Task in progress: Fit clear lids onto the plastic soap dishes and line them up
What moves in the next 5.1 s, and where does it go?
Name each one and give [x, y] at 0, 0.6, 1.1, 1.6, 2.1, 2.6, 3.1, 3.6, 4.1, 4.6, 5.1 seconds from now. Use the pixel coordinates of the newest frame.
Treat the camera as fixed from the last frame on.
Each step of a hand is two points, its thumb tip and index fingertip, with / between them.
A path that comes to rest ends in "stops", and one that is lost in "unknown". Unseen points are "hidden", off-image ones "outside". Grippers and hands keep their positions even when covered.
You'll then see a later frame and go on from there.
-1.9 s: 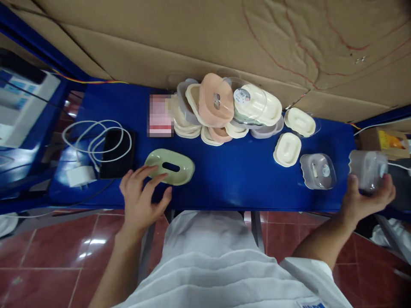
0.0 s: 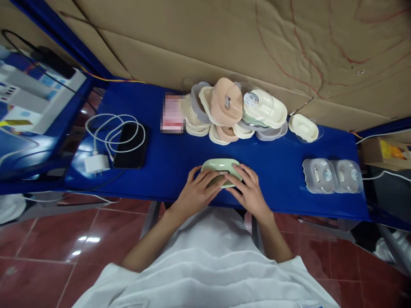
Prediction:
green soap dish: [222, 172] [221, 169] [224, 171] [227, 167] [222, 167] [220, 169] [217, 170] [216, 171] [217, 169] [218, 172] [240, 168]
clear lid with sticker: [258, 105] [258, 105] [256, 107] [239, 177] [224, 170] [222, 170] [220, 172] [219, 173] [221, 170] [221, 173] [241, 168]
left hand: [218, 187]/[227, 179] [217, 156]/[224, 140] [222, 183]/[225, 162] [215, 180]/[217, 157] [220, 188]/[219, 157] [219, 186]/[220, 159] [216, 188]/[220, 162] [216, 188]/[218, 164] [215, 186]/[219, 163] [217, 188]/[220, 164] [216, 184]/[220, 162]
right hand: [228, 188]/[223, 175] [227, 186]/[223, 173] [245, 121]/[254, 96] [245, 169]/[247, 155] [228, 153]/[228, 151] [226, 150]/[229, 157] [218, 156]/[218, 159] [217, 156]/[220, 162] [225, 177]/[224, 161] [224, 191]/[220, 172] [240, 184]/[243, 166]

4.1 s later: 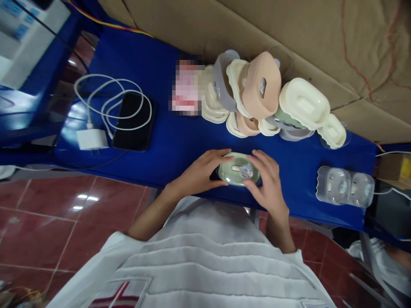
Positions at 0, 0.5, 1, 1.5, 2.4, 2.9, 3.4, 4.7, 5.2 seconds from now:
green soap dish: [237, 169] [236, 172] [256, 169] [327, 164] [357, 154] stops
clear lid with sticker: [239, 169] [238, 172] [257, 169] [329, 165] [360, 154] stops
cream drip tray: [332, 131] [332, 131] [332, 131] [332, 131] [333, 133] [246, 173] [238, 169] [227, 170] hidden
green soap dish: [290, 120] [290, 120] [290, 120] [290, 120] [290, 120] [290, 120] [291, 120] [247, 165] [237, 169]
left hand: [227, 183]/[235, 159] [228, 185]/[236, 160] [228, 181]/[236, 158] [227, 175]/[234, 164] [227, 172]/[234, 165] [229, 184]/[239, 173] [225, 181]/[230, 172] [224, 181]/[230, 153] [228, 185]/[236, 165]
right hand: [241, 178]/[243, 159] [234, 189]/[235, 169] [251, 183]/[260, 166] [318, 168]/[348, 160] [325, 146]/[330, 142] [260, 182]/[257, 174] [289, 140]/[283, 125] [244, 184]/[234, 177] [251, 181]/[242, 173]

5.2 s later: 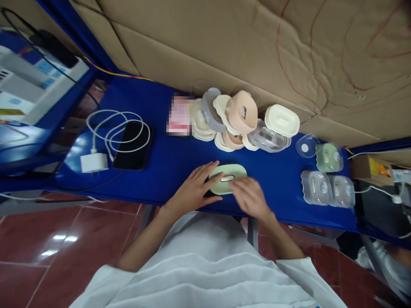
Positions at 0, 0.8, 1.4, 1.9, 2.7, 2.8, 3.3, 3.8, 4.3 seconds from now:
green soap dish: [227, 179] [227, 179] [227, 178] [235, 179] [304, 155] [309, 153] stops
clear lid with sticker: [308, 145] [265, 186] [228, 178] [236, 179] [305, 154] [311, 153] stops
peach soap dish: [243, 112] [243, 112] [243, 112] [243, 112] [243, 112] [243, 112] [241, 127] [231, 167] [232, 161]
cream drip tray: [282, 120] [282, 120] [282, 120] [282, 120] [282, 120] [282, 120] [282, 120] [282, 120] [264, 156]
left hand: [220, 195]/[226, 175] [216, 192]/[222, 169] [217, 193]/[223, 173] [217, 190]/[223, 173] [216, 183]/[224, 173] [217, 179]/[225, 169] [218, 157]/[226, 148] [221, 177]/[225, 177] [226, 180]/[230, 172]
right hand: [240, 188]/[232, 181] [289, 186]/[280, 186] [231, 194]/[232, 174] [238, 196]/[236, 182] [296, 154]/[307, 142] [287, 153]/[294, 138] [249, 156]/[242, 150] [280, 156]/[276, 146] [259, 179]/[256, 175]

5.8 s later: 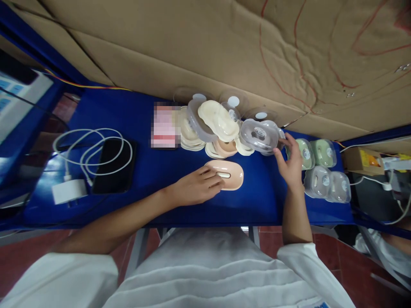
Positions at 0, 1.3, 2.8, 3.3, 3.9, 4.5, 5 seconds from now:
peach soap dish: [225, 175] [224, 174] [226, 175] [237, 179] [292, 168] stops
clear lid with sticker: [266, 136] [276, 143] [226, 175] [238, 178] [293, 167] stops
gray soap dish: [259, 136] [266, 143] [265, 142] [265, 142] [265, 142] [265, 139] [259, 129]
left hand: [218, 190]/[220, 187] [216, 185]/[224, 174] [215, 188]/[223, 171] [216, 186]/[224, 175] [216, 184]/[219, 181] [214, 180]/[216, 178] [214, 181]/[216, 179]
right hand: [272, 151]/[282, 136] [278, 153]/[281, 141] [229, 193]/[225, 177] [238, 194]/[238, 180] [282, 176]/[302, 169] [259, 155]/[261, 147] [245, 149]/[239, 135]

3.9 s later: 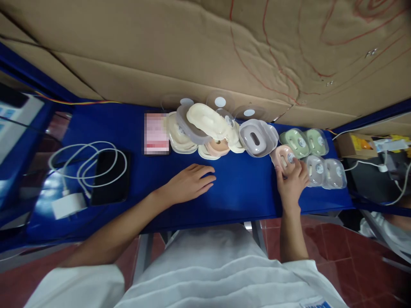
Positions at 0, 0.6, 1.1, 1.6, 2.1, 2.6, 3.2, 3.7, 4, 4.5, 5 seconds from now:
gray soap dish: [256, 138] [255, 134] [247, 125] [252, 128] stops
cream drip tray: [207, 121] [207, 121] [207, 121] [207, 121] [202, 128] [209, 181] [219, 188] hidden hidden hidden hidden
gray soap dish: [187, 125] [187, 125] [187, 125] [187, 125] [187, 125] [198, 122] [213, 171] [209, 179] [207, 179] [203, 181] [203, 181]
clear lid with sticker: hidden hidden hidden hidden hidden [223, 131] [223, 131] [223, 131] [223, 131] [224, 134] [206, 178]
left hand: [211, 183]/[214, 180] [208, 180]/[211, 177] [209, 181]/[210, 179] [206, 179]/[208, 177] [193, 163]/[195, 149] [187, 152]/[197, 136] [208, 184]/[217, 181] [200, 194]/[205, 187] [201, 193]/[205, 187] [199, 194]/[198, 180] [201, 194]/[192, 169]
right hand: [276, 168]/[294, 159] [250, 150]/[251, 142] [234, 145]/[227, 133] [214, 136]/[214, 132] [219, 149]/[219, 145] [220, 195]/[217, 191] [229, 195]/[234, 180] [222, 194]/[216, 187] [226, 181]/[222, 167] [221, 152]/[226, 133] [218, 196]/[207, 183]

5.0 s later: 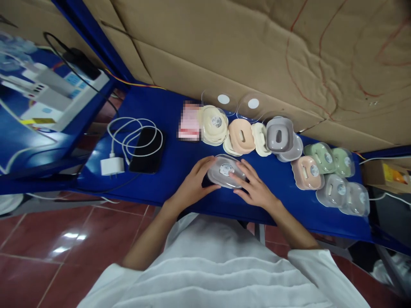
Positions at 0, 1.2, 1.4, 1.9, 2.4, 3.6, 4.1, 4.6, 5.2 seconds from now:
gray soap dish: [226, 172] [347, 167] [339, 162] stops
clear lid with sticker: [227, 171] [349, 165] [341, 162] stops
clear lid with sticker: [215, 123] [215, 123] [213, 122] [213, 124] [214, 124] [223, 171] [220, 180] [203, 163] [201, 161]
peach soap dish: [241, 136] [241, 136] [241, 136] [244, 134] [245, 133] [249, 142] [248, 153] [250, 171] [242, 176]
cream drip tray: [231, 148] [231, 148] [231, 148] [231, 148] [231, 148] [236, 152] [237, 167] [238, 184] hidden
left hand: [219, 185]/[218, 159] [223, 144]/[230, 134] [215, 141]/[220, 136] [211, 143]/[219, 137] [214, 146]/[221, 141] [224, 179]/[233, 162] [216, 190]/[234, 171] [208, 177]/[217, 154] [219, 181]/[230, 166]
right hand: [234, 191]/[228, 176] [322, 176]/[350, 165] [321, 168]/[348, 160] [247, 160]/[245, 150] [244, 162]/[240, 157] [246, 159]/[244, 150] [247, 169]/[247, 164] [238, 192]/[240, 176] [246, 193]/[235, 183]

